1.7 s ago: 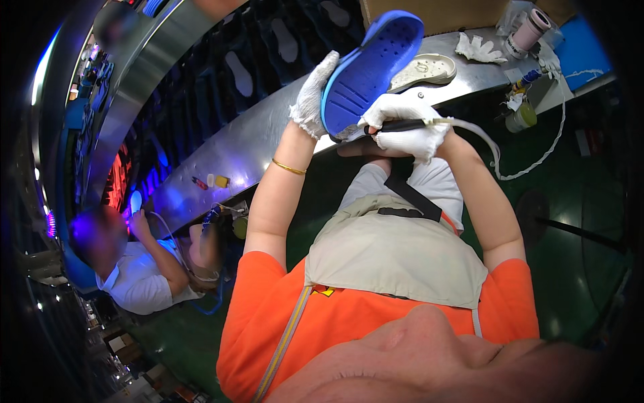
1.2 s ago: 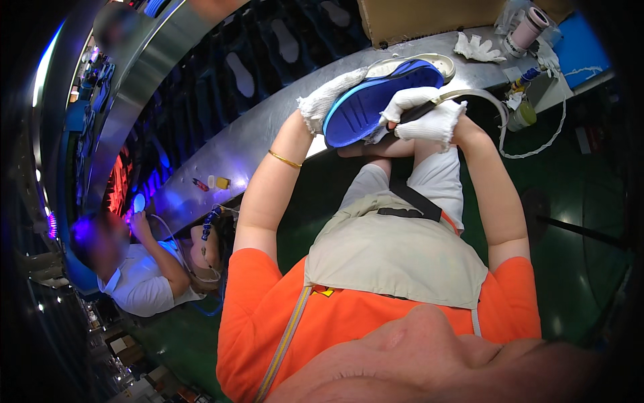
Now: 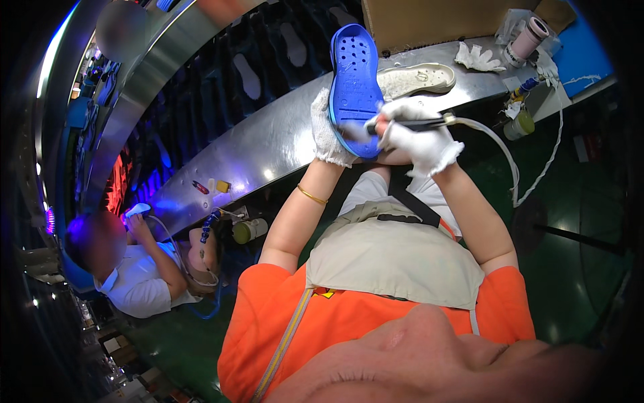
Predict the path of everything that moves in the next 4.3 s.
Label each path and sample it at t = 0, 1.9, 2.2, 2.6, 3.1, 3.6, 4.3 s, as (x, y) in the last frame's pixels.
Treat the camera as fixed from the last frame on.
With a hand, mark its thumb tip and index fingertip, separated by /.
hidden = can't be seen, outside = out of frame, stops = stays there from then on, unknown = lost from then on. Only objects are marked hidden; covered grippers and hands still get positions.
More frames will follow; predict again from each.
black glue brush with hose: (404, 125) (438, 100) (440, 102) (423, 109) (428, 114) (421, 113) (408, 115)
blue shoe sole: hidden outside outside (179, 3) (259, 54) (373, 144) (380, 144)
left hand: (332, 96)/(354, 89) outside outside outside (245, 44)/(265, 36) (319, 112)/(372, 98) (331, 118)/(370, 99)
right hand: (383, 130)/(382, 125) (429, 102)/(432, 94) (428, 108)/(429, 97) (413, 116)/(414, 104) (417, 118)/(418, 105) (404, 115)/(407, 105) (390, 121)/(393, 108)

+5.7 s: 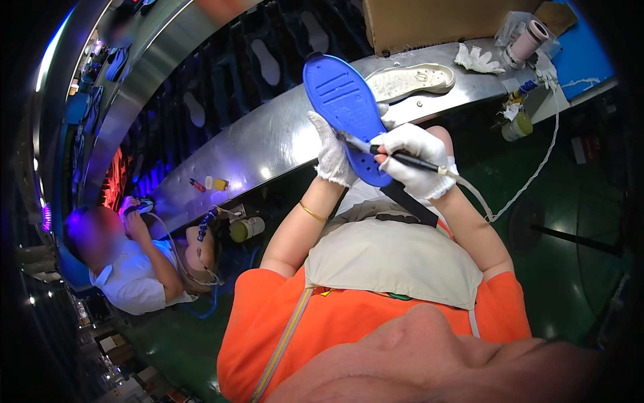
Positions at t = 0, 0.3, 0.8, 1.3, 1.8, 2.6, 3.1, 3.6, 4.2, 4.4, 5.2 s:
black glue brush with hose: (397, 156) (395, 150) (402, 131) (404, 130) (399, 126) (412, 115) (409, 128) (404, 137) (403, 141) (419, 119) (400, 147)
blue shoe sole: (348, 117) (325, 96) (316, 75) (358, 77) (350, 86) (328, 120) (375, 133) (362, 119) (346, 105) (361, 93) (353, 80)
left hand: (304, 115)/(367, 96) (279, 107)/(340, 78) (263, 98)/(343, 60) (324, 67)/(371, 71) (341, 51)/(366, 73) (301, 90)/(338, 87) (341, 105)/(379, 100) (319, 98)/(364, 89) (299, 88)/(349, 76) (307, 99)/(360, 80) (333, 89)/(361, 73)
right hand: (383, 158)/(387, 151) (381, 151)/(381, 144) (387, 136)/(389, 129) (392, 140)/(390, 134) (387, 135)/(386, 130) (402, 122)/(403, 108) (391, 129)/(393, 116) (386, 149)/(387, 135) (387, 148)/(384, 140) (404, 122)/(402, 115) (392, 153)/(389, 146)

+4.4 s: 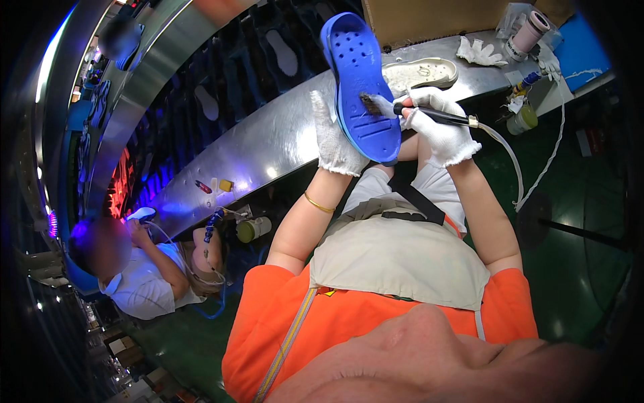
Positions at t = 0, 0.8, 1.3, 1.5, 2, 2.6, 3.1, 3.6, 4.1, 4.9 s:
black glue brush with hose: (421, 113) (402, 141) (410, 156) (402, 136) (407, 132) (412, 120) (402, 124) (413, 96) (416, 103) (439, 101)
blue shoe sole: (362, 89) (353, 76) (346, 71) (359, 75) (385, 103) (384, 98) (366, 89) (372, 96) (359, 93) outside
left hand: (308, 97)/(360, 76) (333, 85)/(361, 68) (301, 69)/(356, 57) (313, 64)/(369, 59) (371, 73)/(391, 84) (357, 71)/(389, 82) (335, 87)/(370, 79) (346, 88)/(381, 80) (323, 86)/(370, 81) outside
right hand: (405, 117)/(403, 109) (394, 147)/(391, 141) (395, 166)/(394, 155) (394, 148)/(393, 136) (393, 154)/(390, 142) (405, 135)/(401, 127) (386, 129)/(385, 121) (399, 92)/(398, 84) (402, 111)/(402, 99) (429, 107)/(433, 98)

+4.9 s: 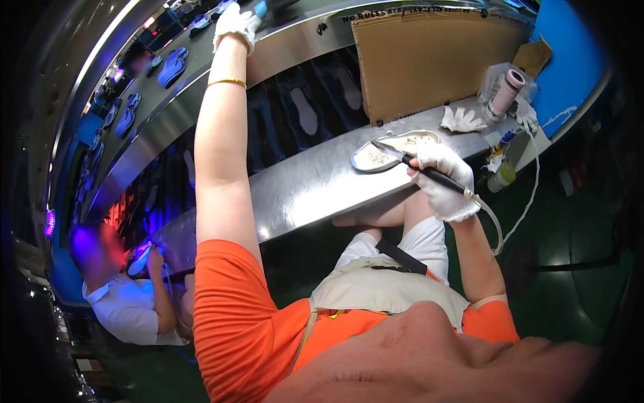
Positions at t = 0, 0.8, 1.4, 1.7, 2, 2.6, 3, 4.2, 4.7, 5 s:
black glue brush with hose: (423, 168) (407, 179) (415, 181) (407, 185) (406, 178) (390, 214) (399, 223) (394, 217) (399, 211) (390, 204)
blue shoe sole: (173, 66) (177, 82) (256, 153) (353, 198) (377, 208) (367, 207) (367, 220) (325, 161) (354, 155) (352, 158)
left hand: (237, 21)/(240, 8) (168, 62)/(153, 72) (240, 136)/(265, 128) (307, 177)/(353, 160) (333, 184)/(372, 168) (329, 181)/(366, 174) (330, 187)/(371, 185) (280, 173)/(340, 135) (311, 153)/(361, 134) (326, 127)/(367, 136)
right hand: (415, 174)/(418, 166) (402, 183)/(403, 174) (405, 185)/(407, 168) (395, 190)/(395, 173) (392, 181)/(394, 169) (380, 214)/(380, 201) (390, 227)/(390, 218) (382, 218)/(383, 212) (388, 224)/(386, 218) (386, 214)/(376, 203)

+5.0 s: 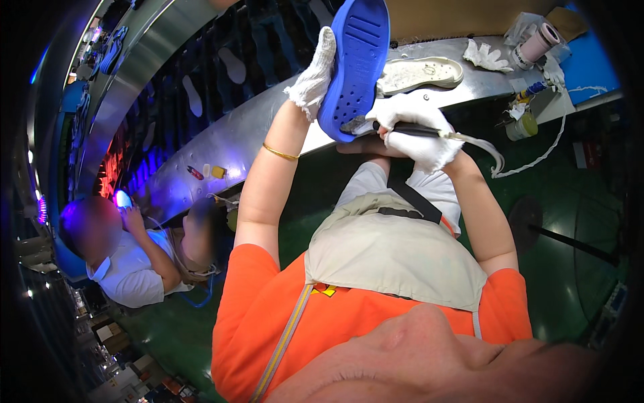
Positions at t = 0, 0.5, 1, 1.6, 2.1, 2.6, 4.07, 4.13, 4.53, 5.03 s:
black glue brush with hose: (399, 128) (409, 125) (429, 105) (424, 98) (416, 129) (403, 141) (411, 147) (410, 149) (406, 135) (416, 120)
blue shoe sole: (355, 69) (356, 79) (312, 42) (385, 123) (372, 106) (358, 92) (368, 56) (368, 56) (387, 69) (395, 96)
left hand: (323, 32)/(374, 48) (346, 36)/(380, 60) (264, 43)/(313, 25) (359, 92)/(394, 91) (334, 82)/(381, 78) (316, 74)/(362, 65) (317, 49)/(374, 46) (316, 47)/(377, 43) (351, 43)/(395, 56) (389, 68)/(404, 82)
right hand: (393, 139)/(382, 126) (390, 149)/(388, 123) (417, 118)/(416, 104) (406, 100)/(411, 92) (399, 131)/(400, 119) (391, 147)/(392, 137) (399, 154)/(397, 148) (397, 161)/(397, 155) (399, 143)/(395, 133) (399, 142)/(393, 129)

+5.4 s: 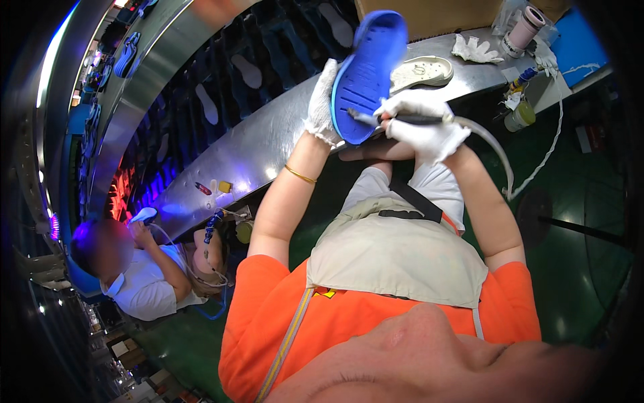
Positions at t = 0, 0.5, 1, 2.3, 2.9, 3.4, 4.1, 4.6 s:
black glue brush with hose: (399, 119) (395, 132) (424, 80) (420, 101) (405, 134) (400, 128) (412, 116) (428, 96)
blue shoe sole: (366, 77) (363, 85) (370, 95) (357, 96) (359, 110) (365, 112) (336, 77) (155, 1)
left hand: (331, 62)/(375, 66) (325, 82)/(368, 74) (338, 88)/(378, 82) (313, 91)/(361, 81) (337, 88)/(363, 92) (351, 92)/(367, 90) (294, 59)/(340, 58) outside
right hand: (388, 139)/(389, 129) (377, 138)/(377, 132) (412, 74)/(409, 71) (402, 111)/(402, 99) (397, 142)/(395, 133) (385, 137)/(382, 130) (439, 104)/(417, 99) (456, 88)/(442, 81)

